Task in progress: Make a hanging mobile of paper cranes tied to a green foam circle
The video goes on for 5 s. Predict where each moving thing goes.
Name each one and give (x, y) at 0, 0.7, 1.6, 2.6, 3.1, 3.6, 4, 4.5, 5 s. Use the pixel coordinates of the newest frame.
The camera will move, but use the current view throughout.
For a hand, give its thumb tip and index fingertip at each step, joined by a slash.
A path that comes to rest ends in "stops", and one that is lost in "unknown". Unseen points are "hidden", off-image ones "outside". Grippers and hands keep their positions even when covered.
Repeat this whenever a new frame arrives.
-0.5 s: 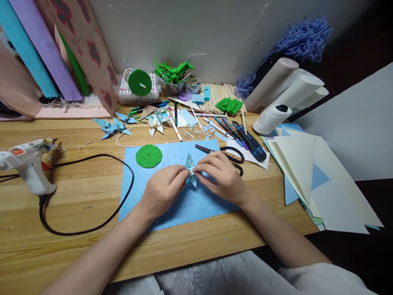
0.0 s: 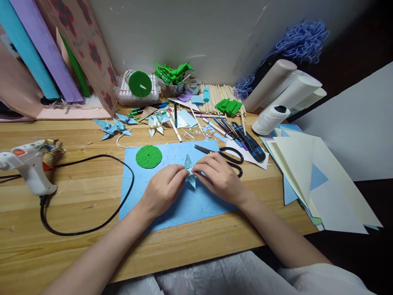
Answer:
white hot glue gun: (30, 163) (30, 163) (30, 163) (30, 163) (30, 163) (30, 163) (26, 174) (70, 194) (74, 217)
blue paper crane: (190, 172) (147, 98) (117, 120) (117, 124) stops
cream paper crane: (155, 125) (155, 125) hidden (135, 137) (110, 158) (44, 206) (6, 224) (20, 226) (20, 235)
left hand: (183, 179)/(189, 174) (147, 158)/(154, 164) (120, 149)/(119, 141) (128, 144)/(133, 147) (93, 163)/(105, 173) (5, 215)/(38, 215) outside outside/(0, 250) outside/(6, 254)
right hand: (196, 173)/(191, 173) (149, 86)/(148, 86) (116, 115)/(114, 116) (137, 128)/(135, 130) (94, 154)/(104, 153) (15, 205)/(43, 205) (5, 193)/(28, 180) (55, 210)/(68, 213) (67, 227)/(90, 235)

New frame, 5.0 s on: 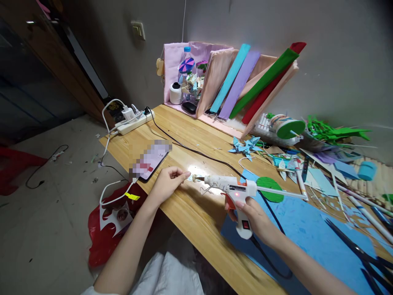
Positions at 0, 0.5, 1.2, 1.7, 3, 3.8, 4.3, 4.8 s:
white hot glue gun: (236, 195) (238, 197) (206, 144) (199, 138) stops
cream paper crane: (195, 177) (195, 178) (178, 172) (263, 204) (291, 222) (291, 222) (291, 222) (296, 222)
short white string: hidden hidden hidden hidden hidden (309, 148) outside (325, 229)
left hand: (192, 173)/(186, 181) (192, 174)/(185, 182) (173, 173)/(168, 176) (269, 209)/(244, 203) (282, 203)/(274, 211) (257, 157)/(254, 159) (294, 199)/(274, 201) (294, 213)/(278, 215)
right hand: (233, 198)/(225, 211) (233, 198)/(229, 212) (198, 149)/(200, 148) (258, 165)/(255, 164) (262, 153)/(258, 157) (350, 146)/(350, 147) outside (364, 244)/(354, 235)

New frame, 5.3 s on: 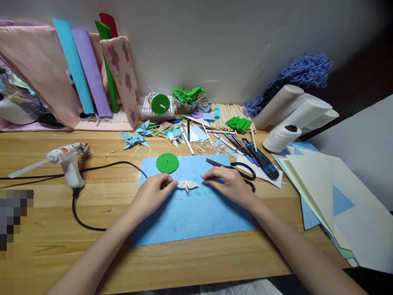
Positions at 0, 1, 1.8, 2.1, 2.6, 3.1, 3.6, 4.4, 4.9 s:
right hand: (207, 181)/(203, 181) (195, 183)/(200, 182) (196, 184)/(194, 184) (207, 168)/(206, 169) (210, 144)/(209, 146) (216, 141)/(213, 143) (216, 143)/(216, 145) (221, 142)/(223, 142) (223, 138)/(219, 138)

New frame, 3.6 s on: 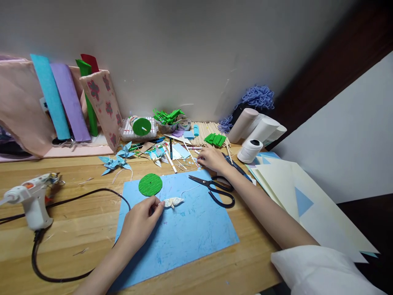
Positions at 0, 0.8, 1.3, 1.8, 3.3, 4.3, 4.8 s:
left hand: (164, 202)/(159, 214) (164, 202)/(158, 214) (163, 203)/(159, 214) (163, 203)/(161, 213) (165, 205)/(165, 211) (168, 209)/(166, 216) (167, 204)/(169, 199)
right hand: (198, 160)/(198, 162) (202, 159)/(203, 159) (203, 156)/(200, 156) (185, 188)/(187, 188) (177, 204)/(177, 207) (177, 202)/(176, 203) (178, 205)/(177, 203)

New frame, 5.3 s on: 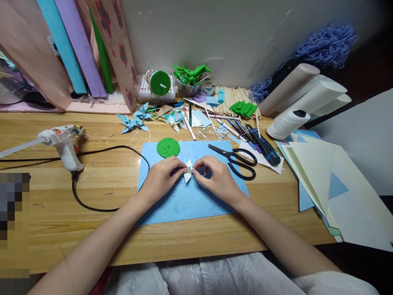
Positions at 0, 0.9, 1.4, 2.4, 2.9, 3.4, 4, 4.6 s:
cream paper crane: (189, 170) (189, 172) (189, 172) (190, 173) (188, 170) (169, 118) (147, 127) (147, 124)
left hand: (187, 170)/(188, 171) (186, 171)/(188, 172) (186, 171)/(187, 172) (186, 171)/(188, 172) (188, 171)/(190, 168) (121, 137)/(136, 145) (109, 136)/(123, 145) (66, 181)/(61, 170)
right hand: (195, 171)/(194, 171) (192, 172)/(191, 173) (191, 171)/(190, 173) (192, 170)/(190, 172) (193, 168)/(191, 169) (172, 116)/(168, 118) (144, 120)/(144, 123) (45, 169)/(63, 160)

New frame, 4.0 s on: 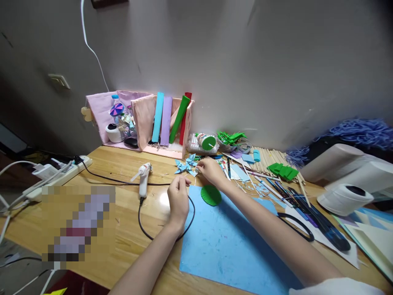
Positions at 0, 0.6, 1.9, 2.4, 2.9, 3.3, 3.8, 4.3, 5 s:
white hot glue gun: (144, 177) (145, 177) (272, 209) (263, 227) (261, 226) (261, 226) (262, 226) (221, 192) (137, 183)
cream paper crane: (217, 170) (217, 170) (216, 167) (216, 191) (217, 195) (218, 195) (215, 193) (158, 175) (121, 219)
left hand: (184, 177)/(190, 184) (140, 201)/(139, 192) (218, 166)/(217, 169) (219, 188)/(215, 190) (220, 190)/(216, 194) (220, 191)/(215, 193) (218, 189)/(214, 192) (155, 176)/(151, 177) (107, 226)/(107, 222)
right hand: (198, 166)/(197, 168) (137, 189)/(143, 185) (267, 215)/(255, 220) (258, 242)/(245, 236) (255, 245)/(247, 240) (256, 246)/(248, 243) (255, 243)/(244, 239) (218, 206)/(203, 194) (130, 197)/(136, 189)

